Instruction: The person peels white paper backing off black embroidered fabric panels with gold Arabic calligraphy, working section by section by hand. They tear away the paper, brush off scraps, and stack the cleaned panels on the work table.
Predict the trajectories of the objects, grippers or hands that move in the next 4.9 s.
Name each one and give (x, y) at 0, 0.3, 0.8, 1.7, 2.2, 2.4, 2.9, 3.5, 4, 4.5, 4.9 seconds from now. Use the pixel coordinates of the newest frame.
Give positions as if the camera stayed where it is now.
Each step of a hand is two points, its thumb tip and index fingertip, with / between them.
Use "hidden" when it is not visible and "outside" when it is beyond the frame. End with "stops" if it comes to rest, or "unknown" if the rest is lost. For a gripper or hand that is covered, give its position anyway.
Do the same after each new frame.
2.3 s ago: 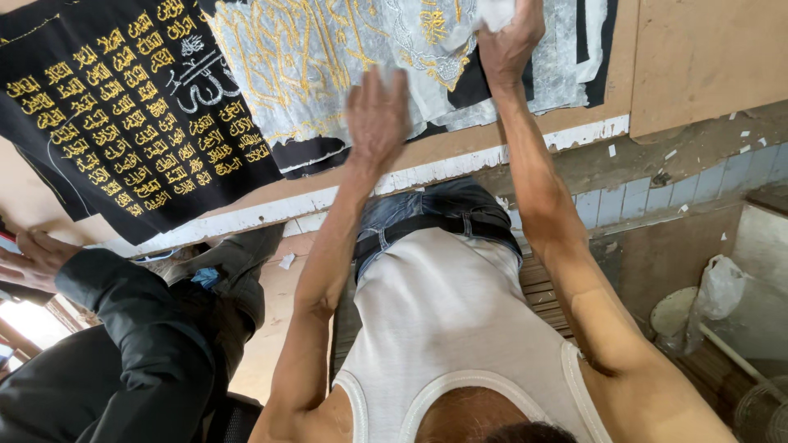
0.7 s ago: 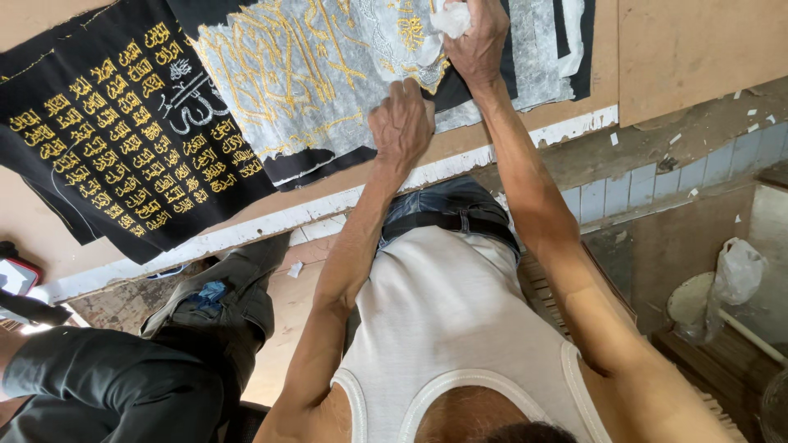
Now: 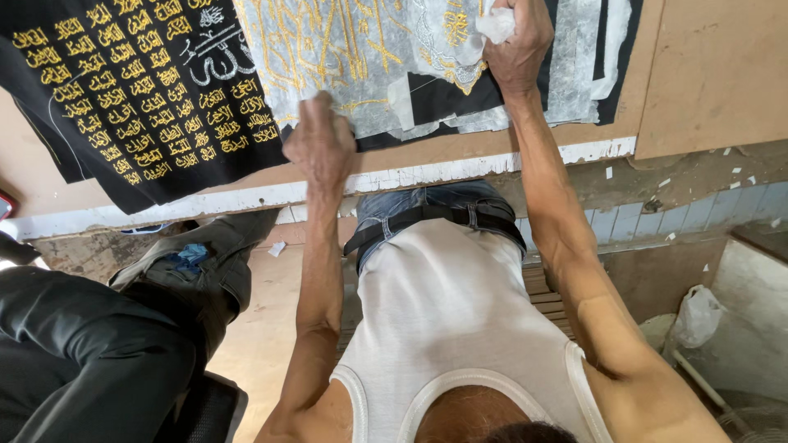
wad of torn white backing paper: (496, 25) (498, 25) (491, 31) (512, 21) (518, 27) (500, 62) (497, 130) (518, 145) (535, 159) (522, 216) hidden
torn piece of white backing paper: (400, 101) (402, 89) (378, 102) (355, 128) (232, 138) (366, 94) hidden hidden hidden hidden hidden
left hand: (332, 105)/(329, 101) (410, 105)/(395, 116) (373, 113)/(365, 116) (381, 134)/(347, 142) (243, 137)/(240, 132) (375, 106)/(368, 69) (489, 128)/(506, 99) (537, 134)/(552, 113) (539, 158)/(567, 100) (385, 121)/(369, 68) (382, 129)/(377, 86)
right hand: (481, 9)/(504, 16) (480, 19)/(505, 21) (479, 11)/(502, 12) (513, 8)/(523, 4) (500, 16)/(518, 11) (476, 61)/(482, 34) (514, 117)/(501, 96) (546, 143)/(532, 123) (558, 150)/(539, 142) (548, 198)/(531, 201) (497, 218)/(511, 207)

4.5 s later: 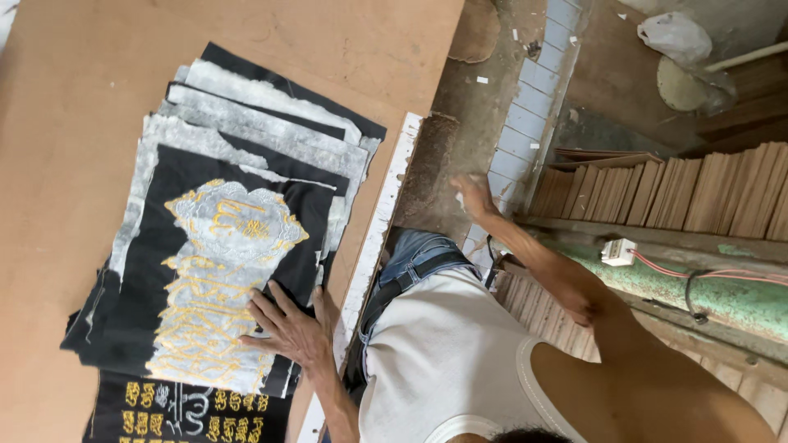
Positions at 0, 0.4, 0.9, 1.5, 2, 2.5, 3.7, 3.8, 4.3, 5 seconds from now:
black panel with gold calligraphy and white medallion: (219, 271) (219, 271) (219, 271) outside stops
left hand: (315, 285)/(269, 281) (320, 290)/(286, 279) (322, 279)/(286, 271) outside (330, 290)/(286, 266) (332, 282)/(279, 266) (348, 216)/(284, 194) (347, 217)/(282, 195) (244, 250)/(209, 245) (182, 249)/(146, 261)
right hand: (453, 170)/(451, 184) (451, 220)/(448, 202) (299, 173)/(305, 165) (288, 210)/(276, 204) (326, 285)/(300, 282) (312, 242)/(310, 250) (311, 105)/(295, 108) (306, 101)/(290, 101) (277, 219)/(265, 218) (199, 183)/(211, 183)

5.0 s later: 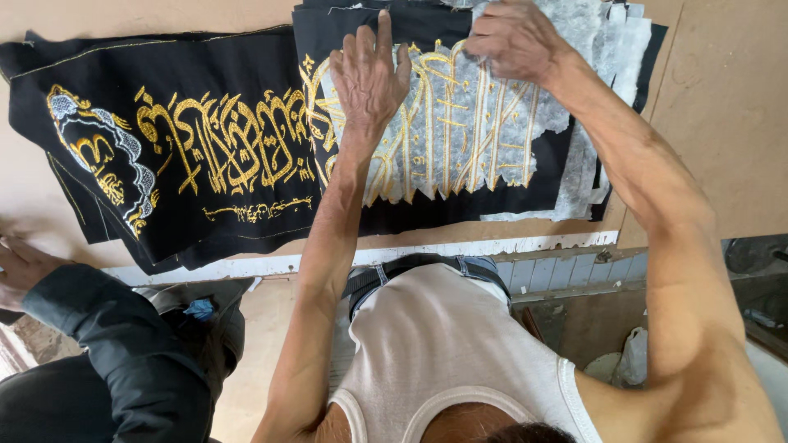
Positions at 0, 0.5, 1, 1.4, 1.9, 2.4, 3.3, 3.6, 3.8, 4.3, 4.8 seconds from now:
wad of torn white backing paper: hidden (565, 25) (515, 20) (478, 16) (563, 63) (507, 24) (528, 48) (536, 57) (541, 63) (514, 132) (533, 170)
left hand: (402, 46)/(380, 11) (437, 52)/(421, 28) (444, 21)/(446, 19) (456, 19)/(447, 17) (468, 14)/outside (467, 10)/(450, 3) (484, 38)/(487, 10) (485, 43)/(489, 14) (506, 51)/(522, 27) (512, 43)/(539, 12) (537, 193)/(545, 119)
right hand: (478, 38)/(484, 53) (543, 16)/(537, 29) (569, 9)/(555, 9) (488, 41)/(482, 34) (579, 64)/(558, 50) (524, 38)/(532, 45) unknown

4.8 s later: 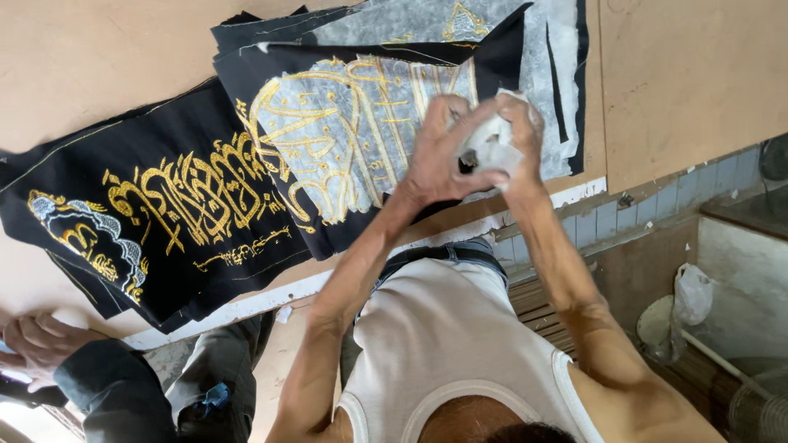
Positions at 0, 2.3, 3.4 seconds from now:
wad of torn white backing paper: (495, 141) (467, 55) (514, 247)
left hand: (499, 165)/(485, 90) (355, 39)/(351, 42) (501, 239)/(503, 191)
right hand: (491, 121)/(485, 123) (468, 58)/(468, 59) (538, 232)/(529, 236)

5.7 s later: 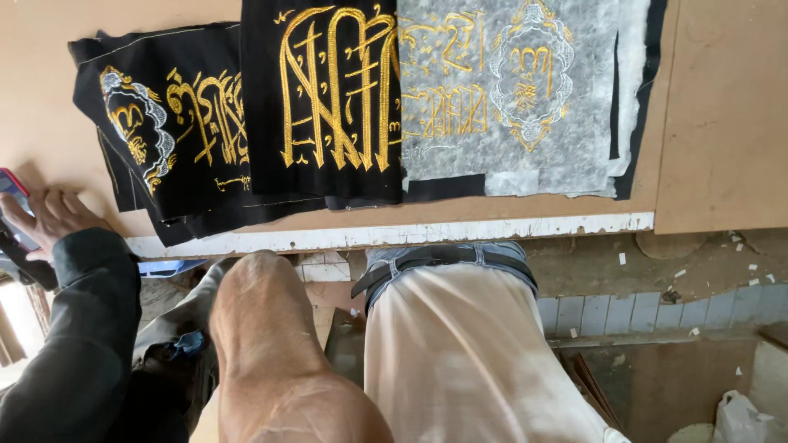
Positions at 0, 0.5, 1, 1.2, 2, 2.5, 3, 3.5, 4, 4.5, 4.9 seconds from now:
black panel with large arched gold calligraphy: (326, 96) (326, 96) (326, 96) (346, 95) (201, 123) stops

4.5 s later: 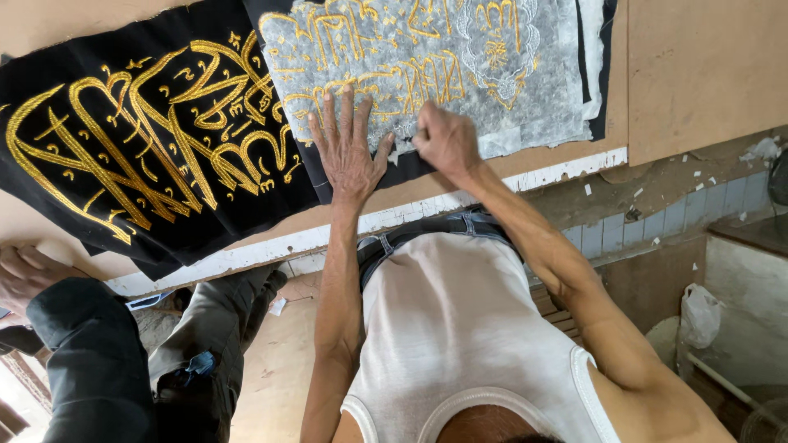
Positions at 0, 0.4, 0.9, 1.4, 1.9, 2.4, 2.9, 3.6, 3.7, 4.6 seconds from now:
small strip of white backing paper: hidden hidden hidden (422, 137) (439, 128) (595, 52) hidden hidden hidden hidden
left hand: (392, 134)/(368, 99) (404, 143)/(369, 95) (412, 142)/(377, 88) (410, 161)/(391, 89) (417, 169)/(393, 85) (412, 171)/(391, 91) (461, 90)/(456, 43) (429, 110)/(422, 67) (427, 110)/(419, 66) (379, 112)/(379, 88)
right hand: (428, 123)/(432, 126) (475, 106)/(477, 112) (459, 131)/(457, 121) (442, 138)/(432, 141) (465, 116)/(475, 116) (605, 92)/(591, 79) (460, 146)/(475, 138) (459, 135)/(462, 110) (436, 141)/(447, 126) (389, 168)/(395, 161)

